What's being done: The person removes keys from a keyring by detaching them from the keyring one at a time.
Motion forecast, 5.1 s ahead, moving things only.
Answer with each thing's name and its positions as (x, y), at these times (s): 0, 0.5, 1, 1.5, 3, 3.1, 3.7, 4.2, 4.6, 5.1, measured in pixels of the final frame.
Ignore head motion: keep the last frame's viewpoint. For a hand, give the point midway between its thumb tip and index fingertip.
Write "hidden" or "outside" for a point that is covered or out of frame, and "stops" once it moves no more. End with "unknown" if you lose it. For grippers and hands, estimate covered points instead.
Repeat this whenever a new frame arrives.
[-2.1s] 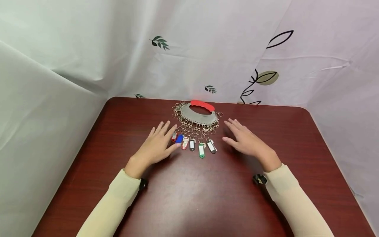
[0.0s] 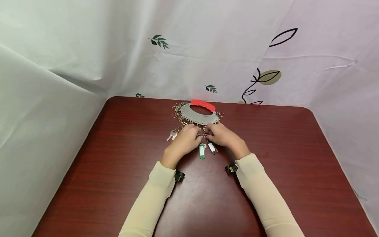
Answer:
key with black tag and small ring: (212, 147) (212, 147) (212, 147) (209, 142) (207, 139) stops
left hand: (198, 137) (197, 137) (200, 138) (200, 136) (200, 128) stops
right hand: (204, 135) (205, 136) (206, 133) (205, 132) (204, 128) stops

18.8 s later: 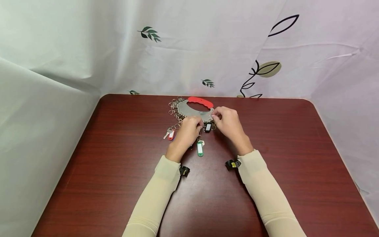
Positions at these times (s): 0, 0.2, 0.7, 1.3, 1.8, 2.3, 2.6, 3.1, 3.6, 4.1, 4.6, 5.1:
key with black tag and small ring: (208, 126) (212, 123) (219, 120) (228, 117) (248, 110) (256, 107) (258, 109) (257, 109) (250, 110) (250, 110) (253, 111) (256, 111)
left hand: (199, 126) (199, 129) (200, 131) (198, 125) (182, 128) (176, 129) (175, 129) (171, 128) (168, 128) (164, 130) (164, 130) (170, 131)
right hand: (211, 115) (213, 113) (221, 110) (233, 107) (255, 102) (262, 99) (258, 101) (256, 102) (248, 106) (248, 106) (243, 104) (222, 111)

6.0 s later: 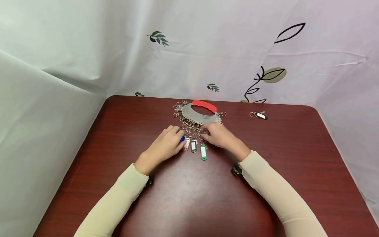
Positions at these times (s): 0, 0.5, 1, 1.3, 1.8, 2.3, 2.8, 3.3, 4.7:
key with green tag: (204, 152) (204, 152) (204, 152) (203, 152) (203, 146) (203, 144) (202, 141) stops
left hand: (182, 138) (186, 138) (190, 138) (191, 137) (195, 132) (195, 130) (196, 128) stops
right hand: (199, 134) (198, 136) (200, 136) (202, 135) (201, 131) (200, 130) (199, 127) stops

